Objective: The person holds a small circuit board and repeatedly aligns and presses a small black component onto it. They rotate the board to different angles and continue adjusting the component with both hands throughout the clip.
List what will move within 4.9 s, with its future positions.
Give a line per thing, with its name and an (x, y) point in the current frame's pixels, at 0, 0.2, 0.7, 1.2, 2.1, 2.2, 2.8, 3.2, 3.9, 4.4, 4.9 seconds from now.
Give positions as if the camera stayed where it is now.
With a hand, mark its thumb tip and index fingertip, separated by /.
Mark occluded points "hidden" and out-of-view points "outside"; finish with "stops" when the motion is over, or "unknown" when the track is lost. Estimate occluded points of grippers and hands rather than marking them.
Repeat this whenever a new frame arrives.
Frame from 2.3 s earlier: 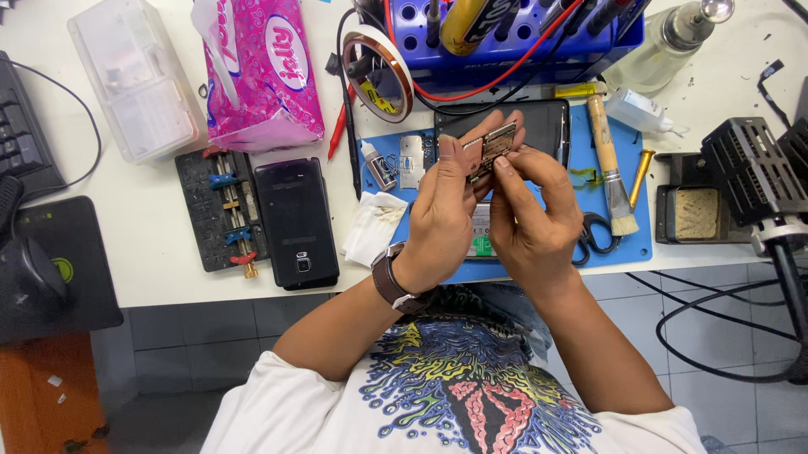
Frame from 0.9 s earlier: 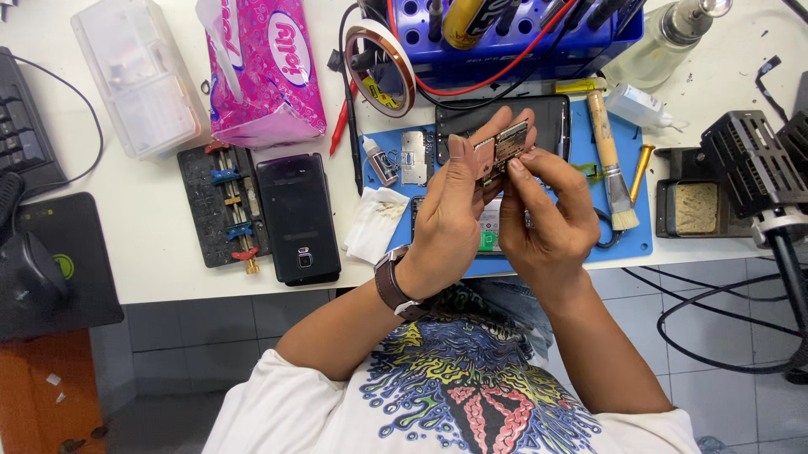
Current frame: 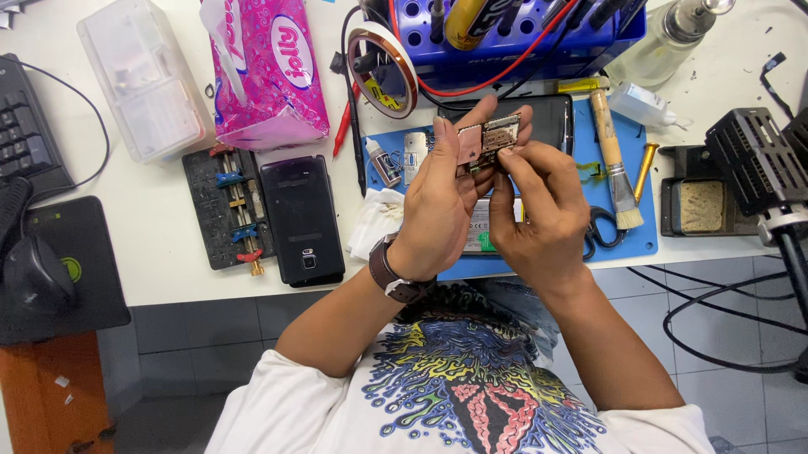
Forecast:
small circuit board with copper and silver shields: (487, 141) (492, 147) (501, 162) (511, 156) (505, 152) (504, 153) (497, 152) (494, 156) stops
left hand: (441, 124)/(496, 99) (450, 124)/(493, 97) (479, 128)/(506, 111) (486, 139)/(483, 115) (500, 167)/(480, 105) (501, 167)/(479, 103) (491, 164)/(480, 98) (490, 169)/(482, 104) (503, 184)/(481, 104) (496, 179)/(474, 102) (493, 176)/(469, 100)
right hand: (510, 173)/(506, 153) (508, 174)/(512, 155) (533, 168)/(530, 159) (555, 164)/(546, 154) (549, 166)/(542, 157) (547, 166)/(537, 158) (533, 177)/(525, 172) (527, 184)/(515, 181) (526, 189)/(508, 185) (514, 197)/(518, 178) (504, 191)/(507, 190)

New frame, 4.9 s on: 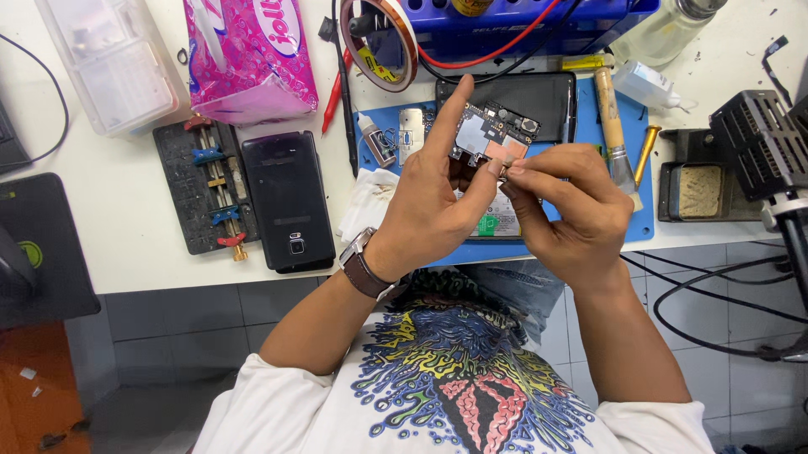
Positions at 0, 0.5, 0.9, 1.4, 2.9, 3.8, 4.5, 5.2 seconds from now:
left hand: (495, 161)/(471, 78) (483, 154)/(468, 80) (484, 158)/(471, 80) (486, 159)/(474, 82) (498, 156)/(487, 112) (496, 158)/(480, 120) (486, 161)/(476, 121) (484, 160)/(475, 115)

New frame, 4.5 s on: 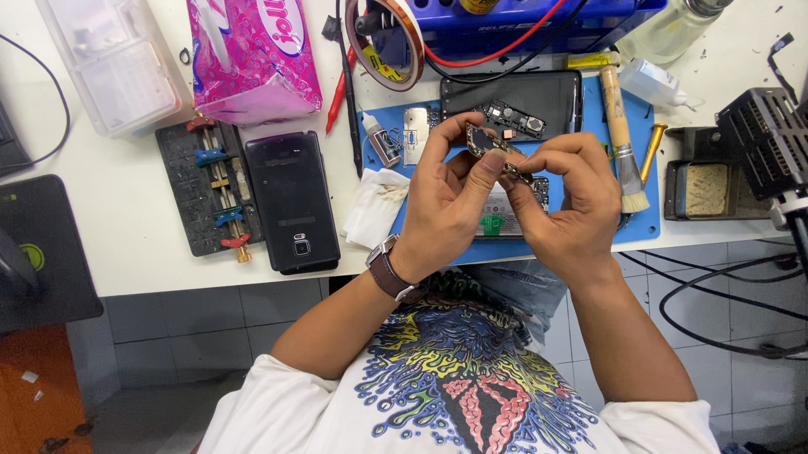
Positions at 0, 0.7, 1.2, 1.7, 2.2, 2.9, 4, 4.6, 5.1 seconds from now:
small circuit board with copper and silver shields: (496, 149) (496, 149) (494, 149) (493, 149) (495, 152) (495, 156) (502, 161) (491, 159) (469, 150)
left hand: (493, 161)/(481, 121) (490, 159)/(481, 115) (489, 159)/(478, 119) (491, 159)/(477, 120) (489, 162)/(478, 122) (484, 163)/(481, 113) (494, 173)/(492, 113) (480, 168)/(476, 110) (499, 162)/(461, 125)
right hand: (506, 167)/(522, 166) (505, 172)/(522, 168) (507, 169)/(520, 166) (503, 172)/(514, 165) (508, 172)/(520, 171) (497, 181)/(513, 176) (505, 188)/(517, 188) (504, 198)/(511, 185) (497, 168)/(497, 163)

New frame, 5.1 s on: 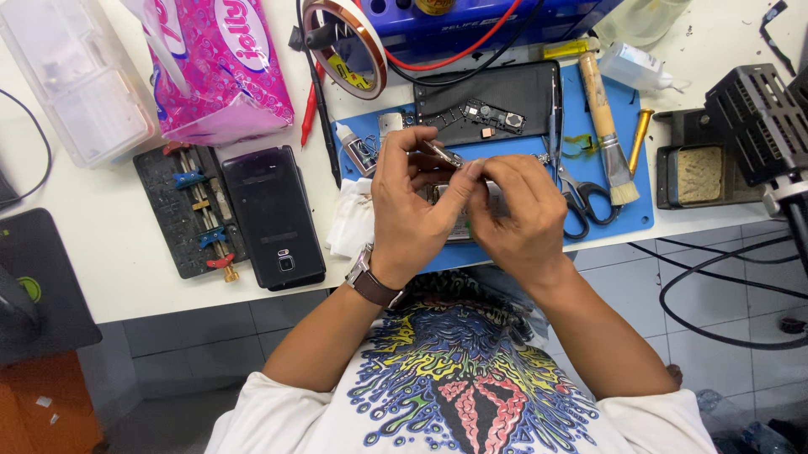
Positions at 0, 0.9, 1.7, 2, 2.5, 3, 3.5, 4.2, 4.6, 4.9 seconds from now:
small circuit board with copper and silver shields: (444, 156) (437, 139) (444, 138) (448, 142) (453, 145) (454, 150) stops
small black component: hidden (499, 122) (486, 133) (484, 149) (486, 161) (499, 159) (499, 160) (484, 166) (485, 167) (482, 175)
left hand: (474, 167)/(435, 130) (444, 150)/(419, 105) (430, 151)/(414, 101) (434, 157)/(422, 99) (436, 162)/(424, 103) (438, 162)/(428, 104) (436, 163)/(425, 106) (438, 164)/(428, 109) stops
right hand: (475, 172)/(474, 167) (501, 133)/(496, 128) (493, 136)/(484, 126) (487, 150)/(474, 130) (485, 163)/(482, 125) (499, 161)/(497, 139) (501, 162)/(501, 141) (488, 166)/(484, 141) (495, 165)/(487, 158) (487, 178)/(490, 168)

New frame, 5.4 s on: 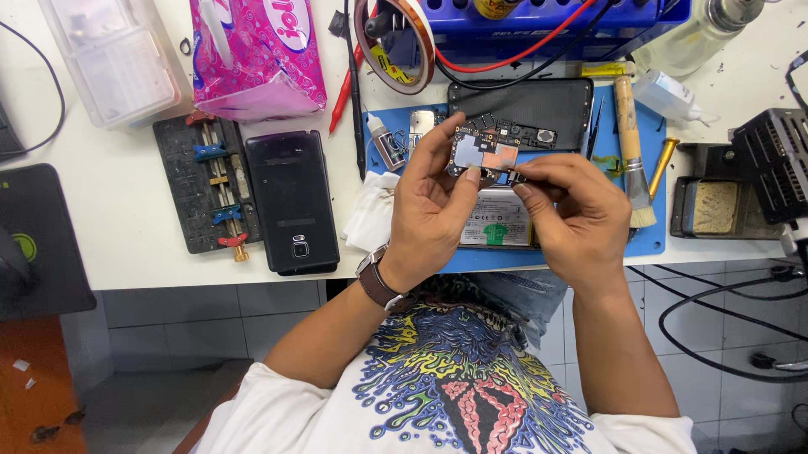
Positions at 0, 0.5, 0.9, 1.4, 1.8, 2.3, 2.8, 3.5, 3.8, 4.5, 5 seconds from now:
small black component: (515, 178) (505, 179) (503, 179) (502, 182) (503, 187) (505, 193) (509, 189) (512, 189) (507, 186) stops
left hand: (470, 171)/(458, 117) (479, 177)/(459, 113) (478, 180)/(455, 116) (490, 184)/(461, 116) (486, 184)/(455, 120) (487, 186)/(458, 118) (496, 181)/(478, 120) (498, 178)/(472, 105) (487, 176)/(463, 107) (482, 181)/(441, 104) (493, 189)/(457, 111)
right hand: (519, 182)/(524, 171) (513, 180)/(517, 169) (512, 186)/(518, 171) (507, 187)/(511, 173) (503, 190)/(508, 176) (526, 183)/(537, 145) (519, 179)/(527, 146) (518, 188)/(539, 139) (513, 188)/(534, 139) (506, 184)/(523, 138) (507, 184)/(524, 141)

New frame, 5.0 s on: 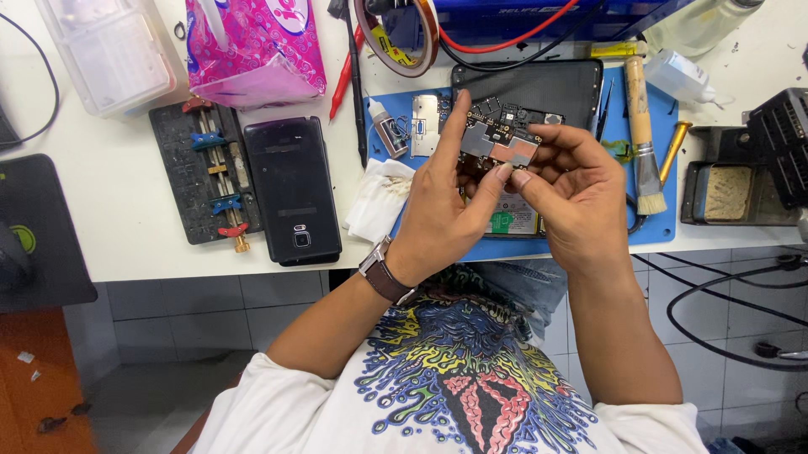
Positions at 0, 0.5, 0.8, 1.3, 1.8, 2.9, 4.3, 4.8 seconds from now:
left hand: (500, 177)/(464, 96) (496, 172)/(481, 99) (499, 161)/(493, 95) (500, 156)/(479, 93) (494, 146)/(493, 111) (496, 153)/(496, 131) (494, 160)/(489, 114) (490, 162)/(486, 119)
right hand: (514, 173)/(532, 128) (525, 162)/(530, 140) (526, 160)/(529, 135) (506, 182)/(506, 168) (507, 181)/(517, 167) (516, 174)/(527, 172) (525, 174)/(517, 169) (525, 173)/(515, 170)

